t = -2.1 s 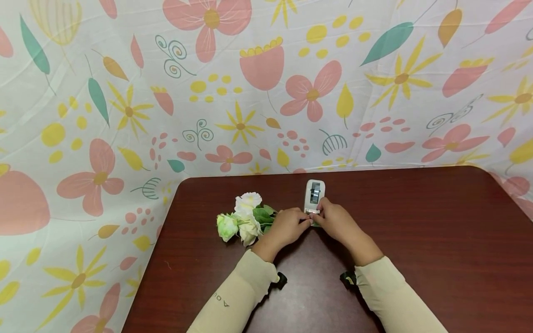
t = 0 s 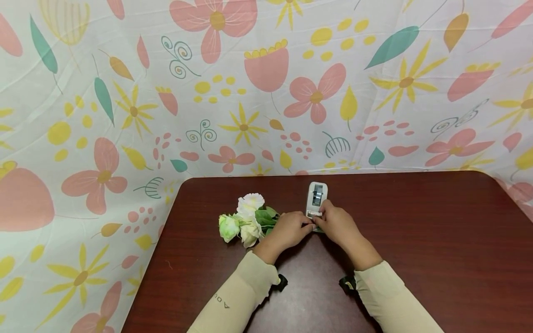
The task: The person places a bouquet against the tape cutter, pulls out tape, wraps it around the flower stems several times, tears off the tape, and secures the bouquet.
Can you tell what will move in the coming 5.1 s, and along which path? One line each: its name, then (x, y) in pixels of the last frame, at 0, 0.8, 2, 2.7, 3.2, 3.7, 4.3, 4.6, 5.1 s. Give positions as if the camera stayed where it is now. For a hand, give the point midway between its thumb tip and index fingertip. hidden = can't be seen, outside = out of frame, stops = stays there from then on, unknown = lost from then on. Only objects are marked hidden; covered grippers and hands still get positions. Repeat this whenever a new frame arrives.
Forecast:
artificial flower bouquet: (256, 220) (250, 222) (263, 166) (263, 147) (253, 159) (262, 158) stops
left hand: (323, 228) (322, 226) (313, 196) (307, 184) (300, 184) (307, 190) stops
right hand: (327, 216) (323, 223) (325, 206) (318, 202) (307, 211) (310, 213) (312, 213) (311, 210) (316, 211)

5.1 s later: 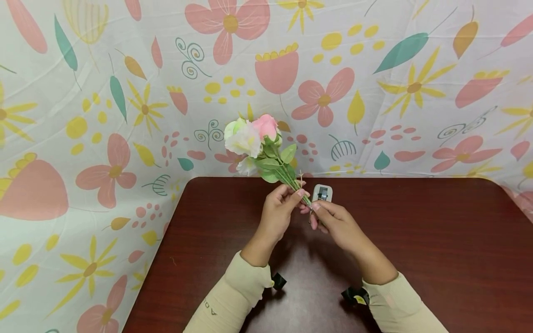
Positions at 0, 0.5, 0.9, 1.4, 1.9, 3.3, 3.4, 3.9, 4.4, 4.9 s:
artificial flower bouquet: (267, 157) (268, 155) (270, 152) (267, 153) (270, 155) (289, 147) (290, 147) (300, 149) (335, 158) (344, 167)
left hand: (314, 188) (313, 192) (314, 191) (314, 187) (317, 190) (321, 194) (321, 193) (322, 195) (331, 206) (335, 216)
right hand: (321, 213) (318, 210) (317, 209) (315, 209) (322, 205) (321, 210) (320, 210) (325, 195) (335, 188) (345, 183)

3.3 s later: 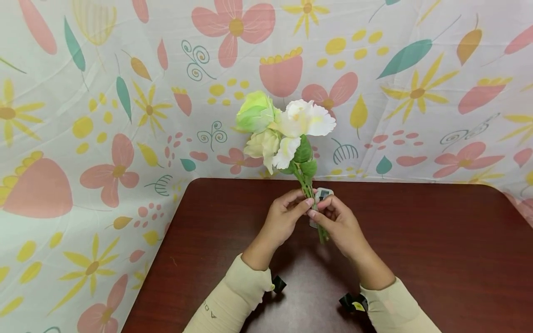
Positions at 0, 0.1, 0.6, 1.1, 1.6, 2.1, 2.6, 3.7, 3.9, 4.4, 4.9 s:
artificial flower bouquet: (291, 150) (293, 150) (303, 152) (337, 162) (347, 170) (361, 171) (386, 170) (378, 182) (375, 184) (370, 188) (366, 191)
left hand: (323, 197) (323, 196) (324, 198) (333, 210) (337, 219) (342, 227) (344, 234) (343, 239) (342, 241) (340, 243) (338, 246)
right hand: (322, 213) (322, 213) (327, 198) (337, 192) (347, 187) (362, 180) (386, 174) (388, 182) (385, 185) (380, 189) (375, 193)

